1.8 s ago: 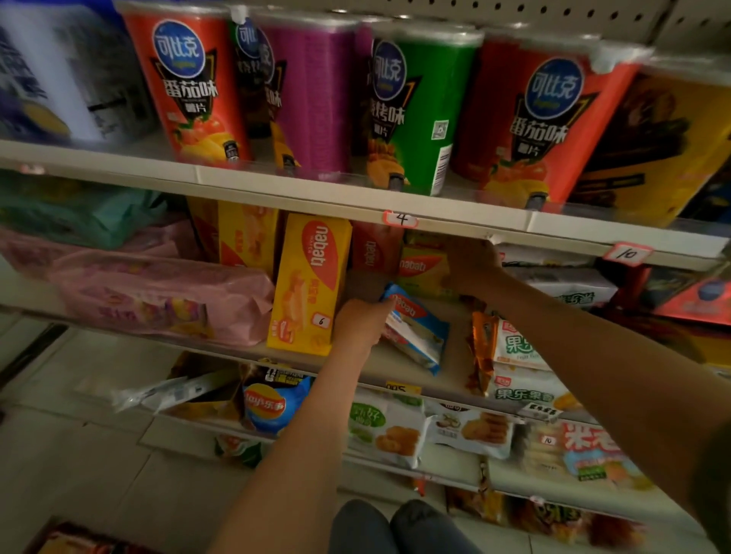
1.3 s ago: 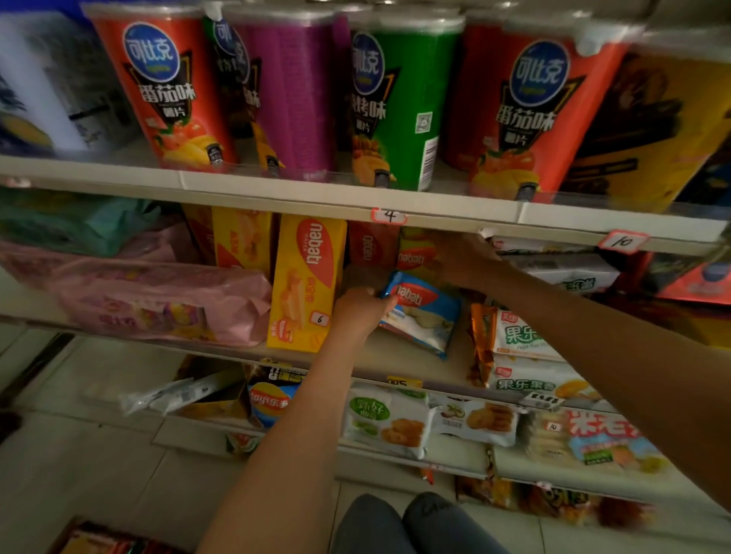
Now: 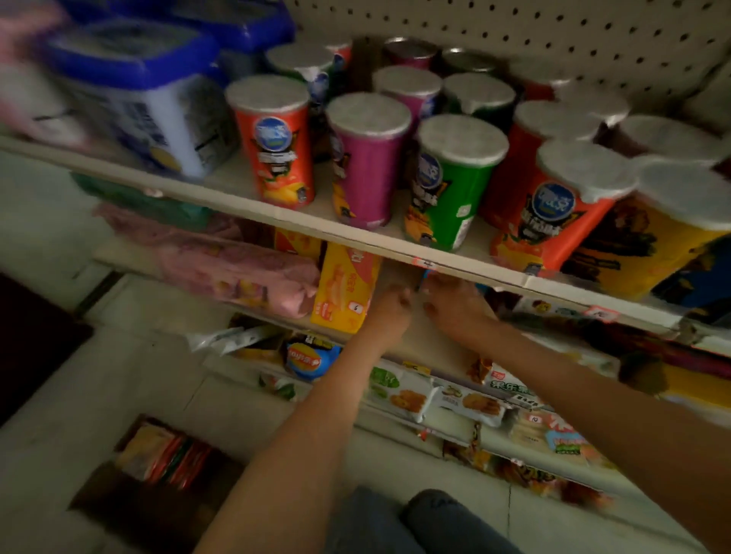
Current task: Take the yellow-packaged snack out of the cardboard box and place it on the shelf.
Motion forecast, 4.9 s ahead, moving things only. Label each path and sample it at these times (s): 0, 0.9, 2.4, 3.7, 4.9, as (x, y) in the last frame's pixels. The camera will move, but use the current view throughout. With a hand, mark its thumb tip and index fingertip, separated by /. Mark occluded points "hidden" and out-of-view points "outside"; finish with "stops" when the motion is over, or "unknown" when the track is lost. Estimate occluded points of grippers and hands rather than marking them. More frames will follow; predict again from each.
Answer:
blue Nabati wafer pack: (448, 282) hidden hidden (467, 294) (444, 289)
yellow-green Nabati wafer pack: hidden (111, 531) (99, 438) (403, 356) (399, 336)
left hand: (404, 302)/(410, 299) (111, 542)/(119, 536) (98, 452)/(99, 444) (386, 340)/(383, 332) (387, 322)/(382, 319)
right hand: (427, 301)/(427, 280) (155, 486)/(165, 467) (92, 454)/(106, 442) (494, 353)/(507, 311) (449, 291)/(460, 269)

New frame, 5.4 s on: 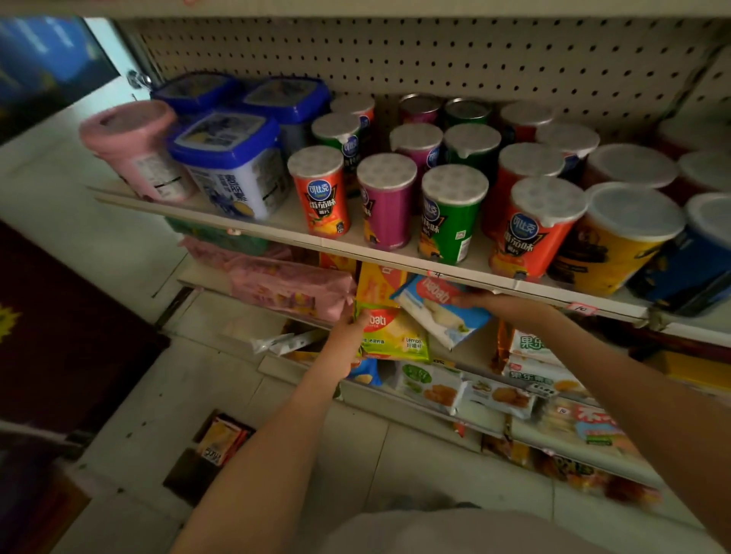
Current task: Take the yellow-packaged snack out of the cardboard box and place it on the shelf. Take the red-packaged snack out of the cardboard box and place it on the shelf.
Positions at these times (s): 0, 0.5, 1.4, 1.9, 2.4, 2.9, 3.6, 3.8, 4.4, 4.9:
blue Nabati wafer pack: (440, 310) (434, 347) (446, 332) (453, 303) (474, 294) (466, 297) (436, 300) stops
yellow-green Nabati wafer pack: (392, 334) (424, 382) (450, 304) (455, 279) (476, 276) hidden hidden hidden hidden hidden
left hand: (370, 307)/(366, 311) (399, 302)/(420, 328) (437, 311)/(432, 309) (446, 291)/(437, 274) (467, 284)/(458, 269) (454, 311)/(456, 300) (249, 443)/(257, 445) (198, 463)/(205, 460) (183, 455)/(185, 457) (217, 453)/(210, 467)
right hand: (455, 301)/(452, 293) (437, 334)/(437, 321) (462, 338)/(458, 322) (468, 306)/(476, 283) (498, 296)/(506, 275) (470, 307)/(478, 282) (275, 415)/(275, 394) (221, 423)/(224, 404) (203, 428)/(209, 415) (225, 437)/(221, 432)

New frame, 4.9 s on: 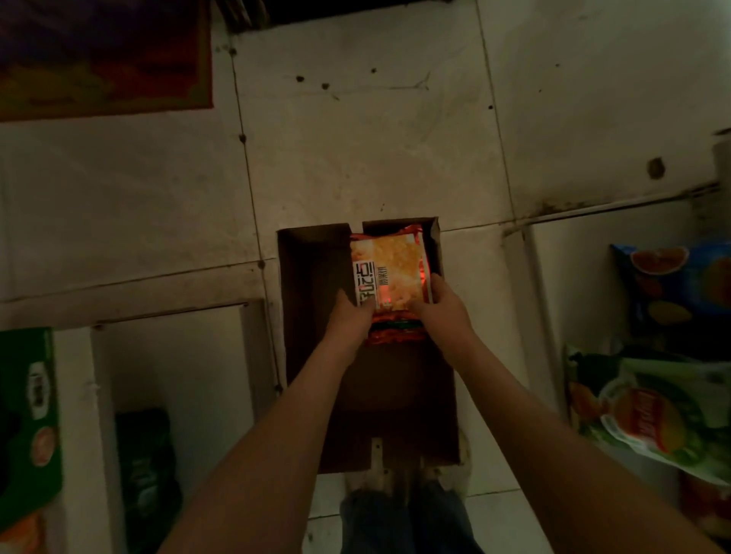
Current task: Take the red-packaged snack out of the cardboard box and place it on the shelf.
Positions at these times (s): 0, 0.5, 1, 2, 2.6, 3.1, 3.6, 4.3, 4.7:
bunch of red biscuit packs: (389, 272) (384, 286) (570, 263) hidden hidden hidden hidden hidden hidden
left hand: (372, 296)/(344, 288) (372, 288)/(366, 300) (490, 265)/(465, 260) unknown
right hand: (409, 301)/(410, 279) (406, 286)/(413, 284) (644, 388)/(572, 318) unknown

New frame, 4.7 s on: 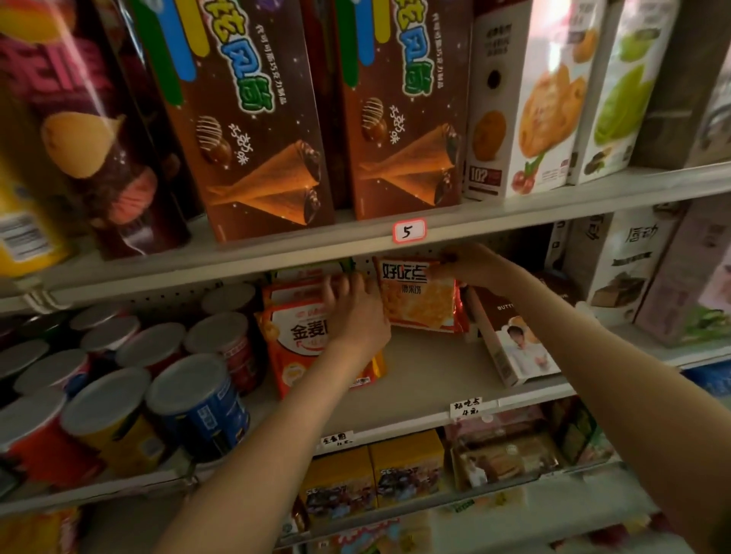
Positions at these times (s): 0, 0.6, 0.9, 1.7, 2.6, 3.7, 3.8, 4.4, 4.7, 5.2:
bunch of red biscuit packs: (419, 295) (414, 286) (416, 283) (423, 278) hidden hidden hidden hidden hidden hidden
left hand: (384, 308)/(372, 271) (399, 307)/(393, 302) (401, 314)/(391, 305) (430, 311)/(422, 307) outside outside outside outside outside outside
right hand: (427, 274)/(427, 260) (428, 279)/(415, 258) (430, 283)/(417, 256) (420, 296)/(417, 247) outside outside outside outside outside outside

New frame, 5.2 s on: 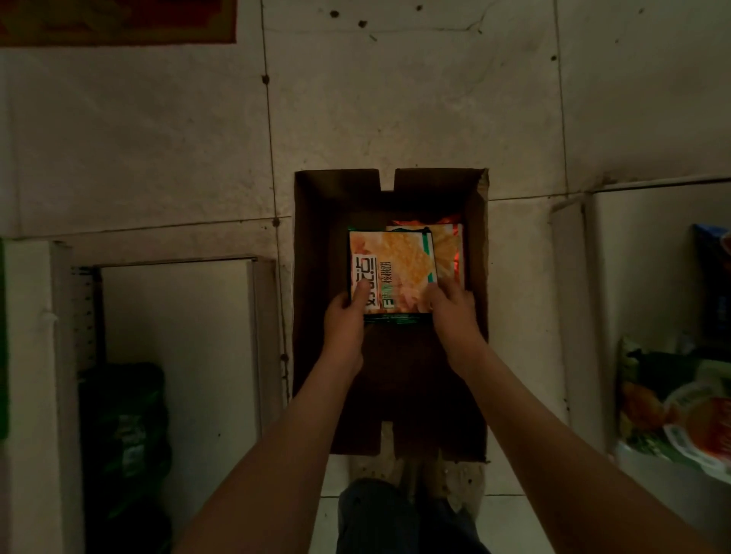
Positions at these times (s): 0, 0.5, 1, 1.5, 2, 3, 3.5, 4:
bunch of green biscuit packs: (392, 273) (365, 269) (374, 276) (378, 280) (548, 443) hidden hidden hidden
red biscuit pack: (443, 251) (430, 260) (424, 241) (440, 262) hidden hidden hidden hidden
left hand: (367, 283)/(365, 288) (332, 286)/(350, 286) (336, 293)/(360, 291) (335, 297)/(357, 297) unknown
right hand: (430, 283)/(434, 274) (440, 285)/(431, 285) (415, 260)/(413, 268) (425, 274)/(423, 284) unknown

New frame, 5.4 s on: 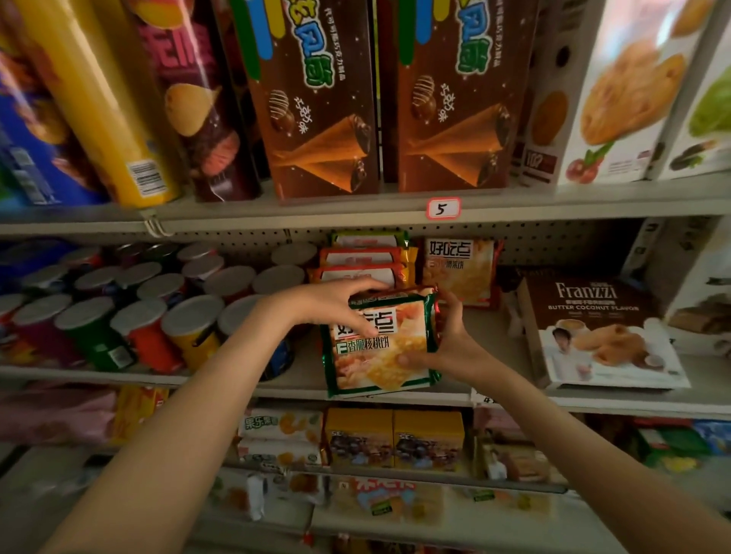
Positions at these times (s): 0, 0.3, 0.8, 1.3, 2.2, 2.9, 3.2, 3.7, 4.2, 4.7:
bunch of red biscuit packs: (460, 271) (460, 271) (460, 271) (459, 271) (463, 280) (491, 273) (500, 272) (512, 267) (563, 266) (545, 307)
bunch of green biscuit packs: (380, 344) (389, 342) (385, 342) (384, 342) (387, 340) (385, 341) (384, 342) (406, 342) (457, 335) (457, 338)
red biscuit pack: (435, 326) (445, 329) (439, 320) (444, 337) (446, 336) (445, 336) (445, 333) (461, 321) (470, 288) (447, 284)
left hand: (381, 332)/(390, 286) (393, 331)/(402, 283) (387, 333)/(401, 283) (436, 287)/(433, 252) (438, 270)/(432, 252) (361, 287)/(326, 278) (381, 320)/(366, 295) (400, 333)/(391, 306) (457, 321)/(429, 297) (436, 301)/(425, 281)
right hand: (395, 360)/(430, 285) (409, 361)/(445, 291) (398, 360)/(438, 287) (443, 260)/(459, 238) (449, 270)/(465, 250) (499, 255)/(513, 221) (504, 256)/(522, 226) (516, 250)/(541, 215) (571, 251)/(599, 215) (566, 299)/(561, 273)

